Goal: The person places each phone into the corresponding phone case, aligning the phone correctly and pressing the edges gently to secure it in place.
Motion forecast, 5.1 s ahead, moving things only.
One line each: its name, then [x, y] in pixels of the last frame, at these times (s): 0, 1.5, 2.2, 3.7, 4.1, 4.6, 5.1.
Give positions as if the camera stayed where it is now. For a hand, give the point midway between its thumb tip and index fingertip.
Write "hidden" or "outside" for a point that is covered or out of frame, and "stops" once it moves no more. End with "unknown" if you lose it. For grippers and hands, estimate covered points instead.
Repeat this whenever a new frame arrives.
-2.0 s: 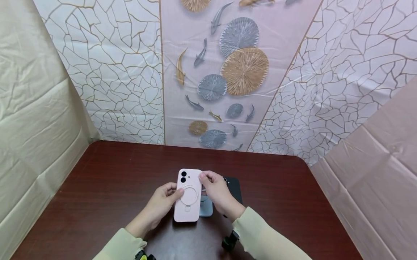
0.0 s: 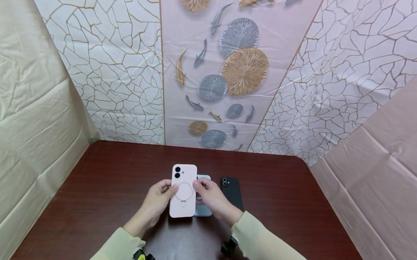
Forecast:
phone in pink case: [183, 191] [189, 185] [190, 184] [185, 180] [184, 180] [187, 183] [180, 189]
left hand: [184, 185] [189, 189] [190, 195] [184, 189] [183, 190] [183, 187] [175, 181]
right hand: [197, 182] [199, 182] [201, 180] [193, 188] [192, 193] [198, 182] [193, 185]

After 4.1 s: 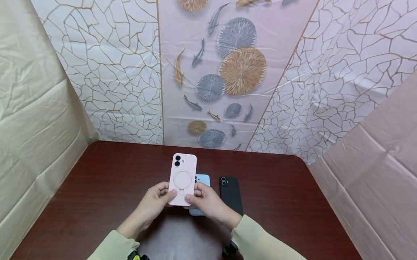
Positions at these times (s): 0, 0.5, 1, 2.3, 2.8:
phone in pink case: [182, 180] [186, 183] [179, 189] [163, 197] [163, 197]
left hand: [182, 189] [181, 186] [174, 181] [163, 193] [163, 197]
right hand: [190, 192] [197, 181] [191, 185] [177, 190] [179, 188]

